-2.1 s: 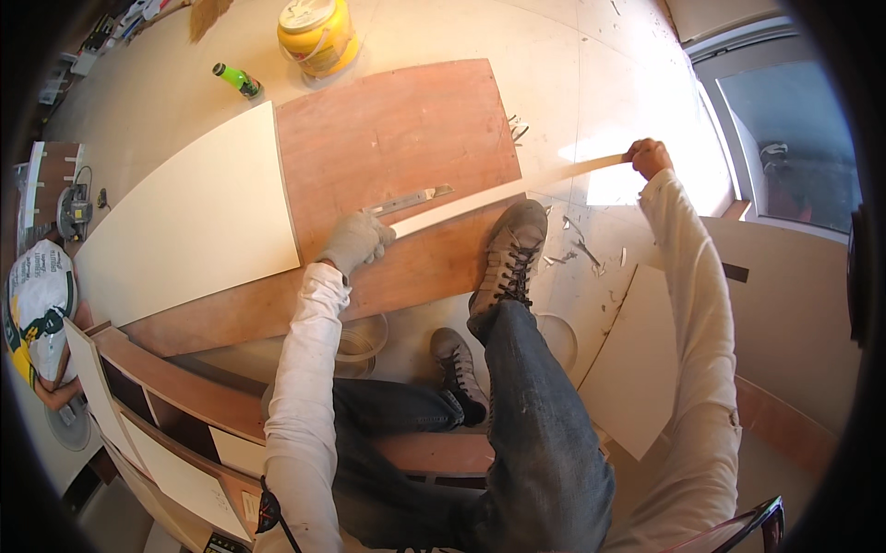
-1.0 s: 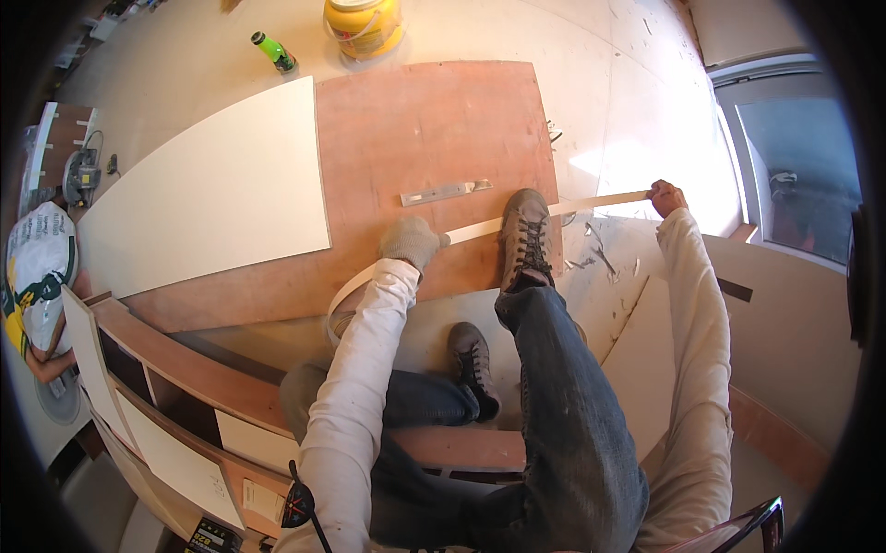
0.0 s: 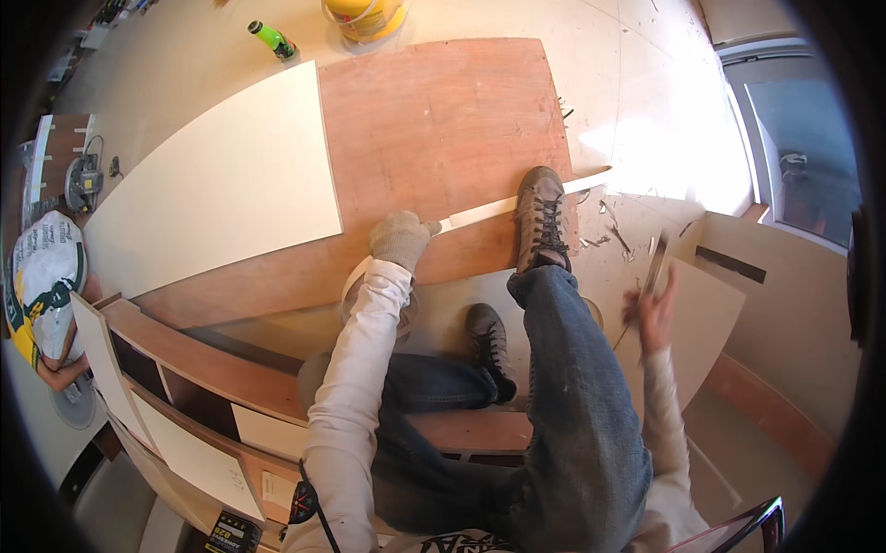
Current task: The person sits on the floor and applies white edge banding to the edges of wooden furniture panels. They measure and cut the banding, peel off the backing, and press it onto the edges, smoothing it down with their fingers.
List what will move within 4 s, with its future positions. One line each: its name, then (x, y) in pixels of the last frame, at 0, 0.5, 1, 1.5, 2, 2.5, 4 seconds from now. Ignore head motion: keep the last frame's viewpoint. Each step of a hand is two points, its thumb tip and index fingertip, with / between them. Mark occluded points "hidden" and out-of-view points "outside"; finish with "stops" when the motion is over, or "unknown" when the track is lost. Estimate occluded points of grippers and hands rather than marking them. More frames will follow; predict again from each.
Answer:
utility knife: (652, 271) (574, 244) (481, 218) (477, 222) (473, 215) (496, 314) (452, 234)
coil of white edge banding: (457, 221) (395, 243) (386, 243) (383, 246) (388, 244) (394, 241) (364, 257)
left hand: (435, 225)/(410, 239) (456, 232)/(452, 209) (455, 231)/(452, 215) (456, 230)/(453, 213) (460, 229)/(464, 220) (461, 225)/(465, 218) (427, 240)/(437, 228)
right hand: (638, 296)/(661, 268) (508, 376)/(522, 351) (474, 249)/(495, 209) (475, 244)/(512, 206) (476, 244)/(510, 207) (499, 347)/(514, 308) (459, 281)/(462, 235)

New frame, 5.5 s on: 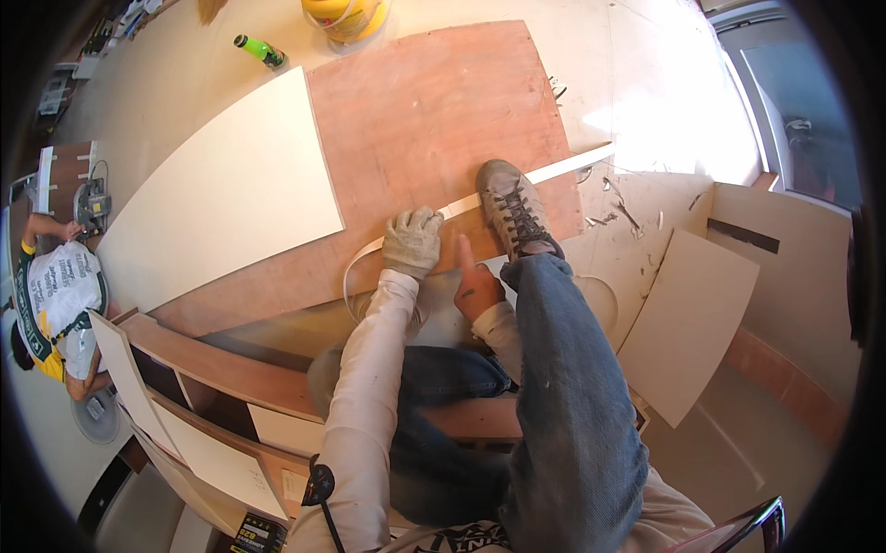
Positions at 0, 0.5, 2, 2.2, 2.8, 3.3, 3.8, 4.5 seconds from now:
utility knife: (458, 238) (451, 217) (470, 130) stops
coil of white edge banding: (368, 249) (368, 250) (369, 267) (370, 275) (397, 477) outside outside outside
left hand: (433, 234)/(439, 216) (436, 235)/(439, 215) (452, 215)/(448, 201) (455, 213)/(452, 205) (469, 429)/(465, 408) outside outside outside
right hand: (467, 286)/(465, 235) (461, 264)/(457, 220) (506, 135)/(492, 106) (531, 129)/(516, 106) (534, 412)/(468, 388) outside outside outside

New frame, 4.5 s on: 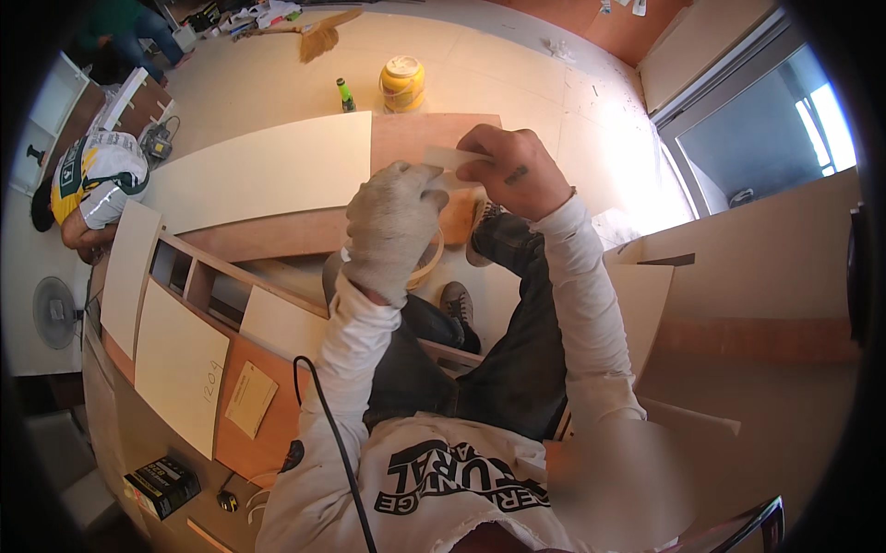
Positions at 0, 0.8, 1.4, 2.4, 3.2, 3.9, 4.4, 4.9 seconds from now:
coil of white edge banding: (429, 257) (406, 258) (394, 254) (390, 171) (463, 182) (480, 176) (503, 199) (504, 212)
short white edge banding strip: (450, 160) hidden hidden (561, 329) stops
left hand: (439, 197)/(433, 174) (390, 184)/(380, 180) (356, 174)/(360, 169) (373, 163)/(380, 131) (446, 193)/(441, 129) (499, 197)/(473, 130) (507, 213)/(494, 162) (510, 225)/(519, 186)
right hand: (470, 172)/(467, 152) (592, 258)/(589, 253) (580, 301)/(580, 300) (413, 217)/(443, 171) (471, 213)/(494, 177) (475, 213)/(510, 173) (497, 219)/(528, 194) (512, 219)/(528, 209)

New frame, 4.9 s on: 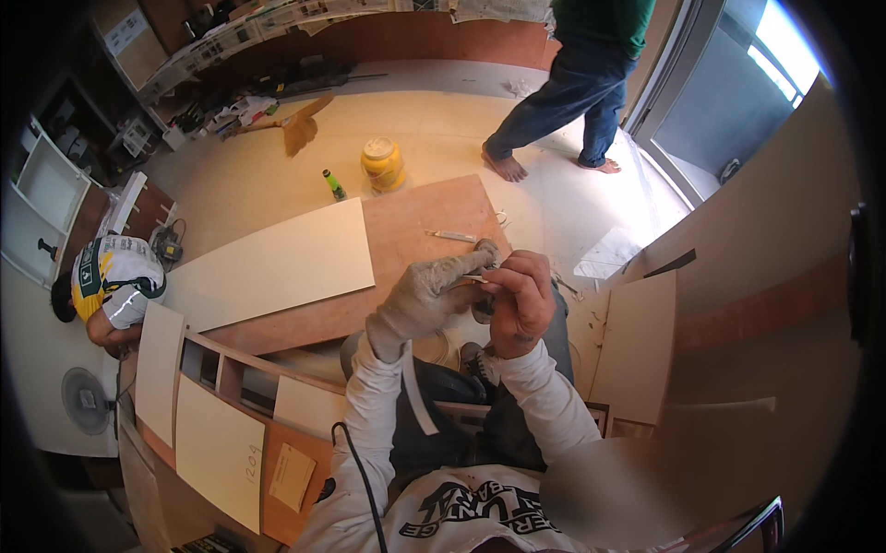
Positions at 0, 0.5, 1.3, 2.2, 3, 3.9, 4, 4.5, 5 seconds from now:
coil of white edge banding: (473, 281) (486, 281) (491, 276) (471, 273) (468, 280) (470, 242) (466, 243) (461, 248) (462, 284)
left hand: (481, 291)/(483, 254) (482, 299)/(481, 260) (482, 293)/(480, 258) (461, 288)/(462, 259) (461, 304)/(461, 316) (410, 294)/(413, 299) (409, 290)/(412, 294) (410, 278)/(411, 287) (452, 285)/(443, 289)
right hand: (483, 285)/(491, 274) (489, 286)/(498, 262) (485, 288)/(513, 264) (478, 269)/(473, 265) (500, 243)/(499, 257) (603, 124)/(608, 138) (588, 139)/(593, 151) (543, 189)/(547, 197) (582, 223)/(585, 236)

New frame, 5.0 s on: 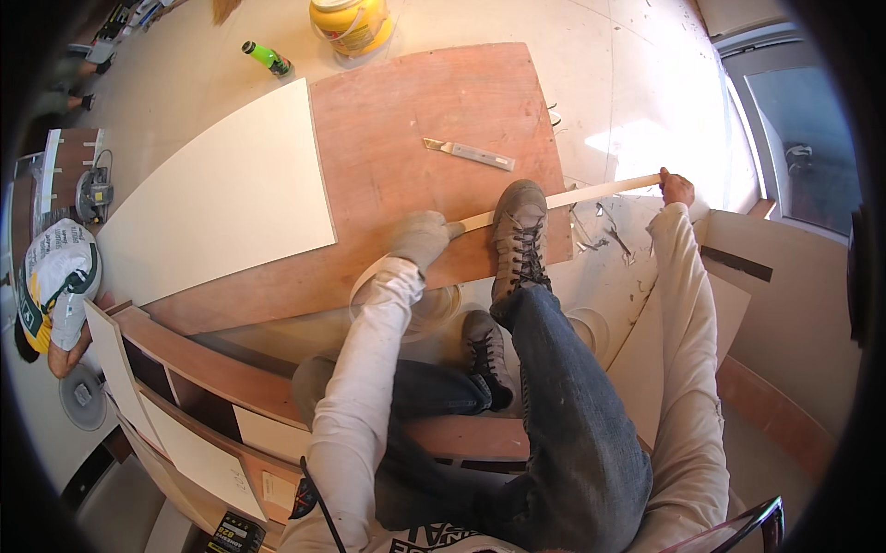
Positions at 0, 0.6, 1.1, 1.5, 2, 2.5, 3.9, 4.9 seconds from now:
utility knife: (471, 153) (471, 153) (460, 152) (459, 190) (458, 241) (453, 238) (460, 235) (462, 285)
coil of white edge banding: (473, 223) (456, 228) (428, 292) (427, 300) (422, 305) stops
left hand: (459, 236)/(443, 233) (437, 232)/(412, 237) (416, 237)/(393, 250) stops
right hand: (663, 166)/(660, 183) (658, 160)/(673, 164) (478, 159)/(476, 142) (594, 336)/(594, 328) (463, 280)/(466, 244) (459, 278)/(459, 240) (458, 278)/(465, 241) (459, 294)/(470, 262)

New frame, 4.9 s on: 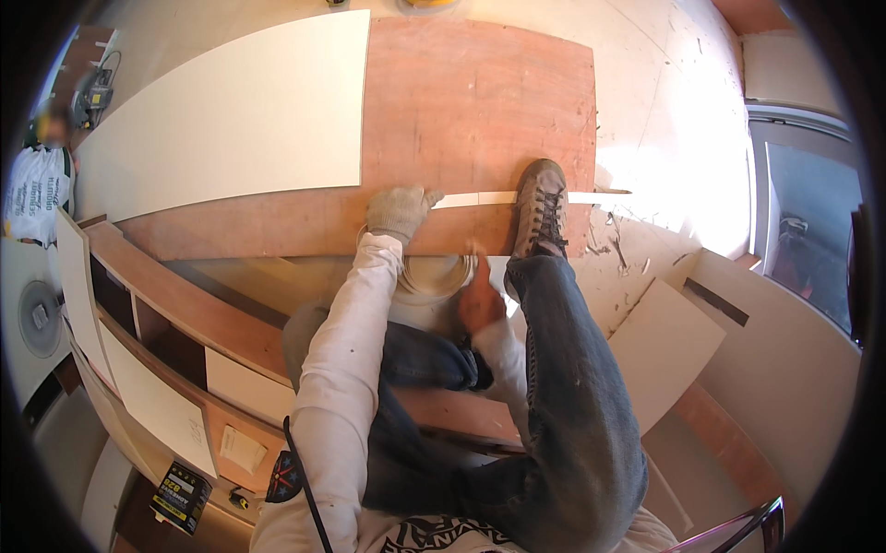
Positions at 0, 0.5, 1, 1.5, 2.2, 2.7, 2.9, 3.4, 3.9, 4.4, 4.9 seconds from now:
utility knife: (469, 257) (500, 214) (533, 167) (480, 128) stops
coil of white edge banding: (432, 274) (405, 228) (404, 215) (451, 292) outside outside outside (429, 482) (386, 464) (364, 437) (400, 495)
short white edge banding strip: hidden hidden hidden hidden hidden hidden hidden outside (757, 514) (603, 374) (594, 431)
left hand: (439, 196)/(415, 203) (492, 198)/(478, 187) (492, 199)/(478, 190) (525, 186)/(513, 178) outside outside outside (428, 466)/(413, 449) (321, 462)/(323, 408) (276, 434)/(280, 385) outside/(266, 541)
right hand: (468, 265)/(485, 237) (580, 381)/(593, 364) (562, 189)/(559, 167) (553, 209)/(543, 168) outside outside outside (471, 470)/(465, 480) (718, 444)/(752, 450) (567, 353)/(567, 346) (569, 391)/(577, 380)

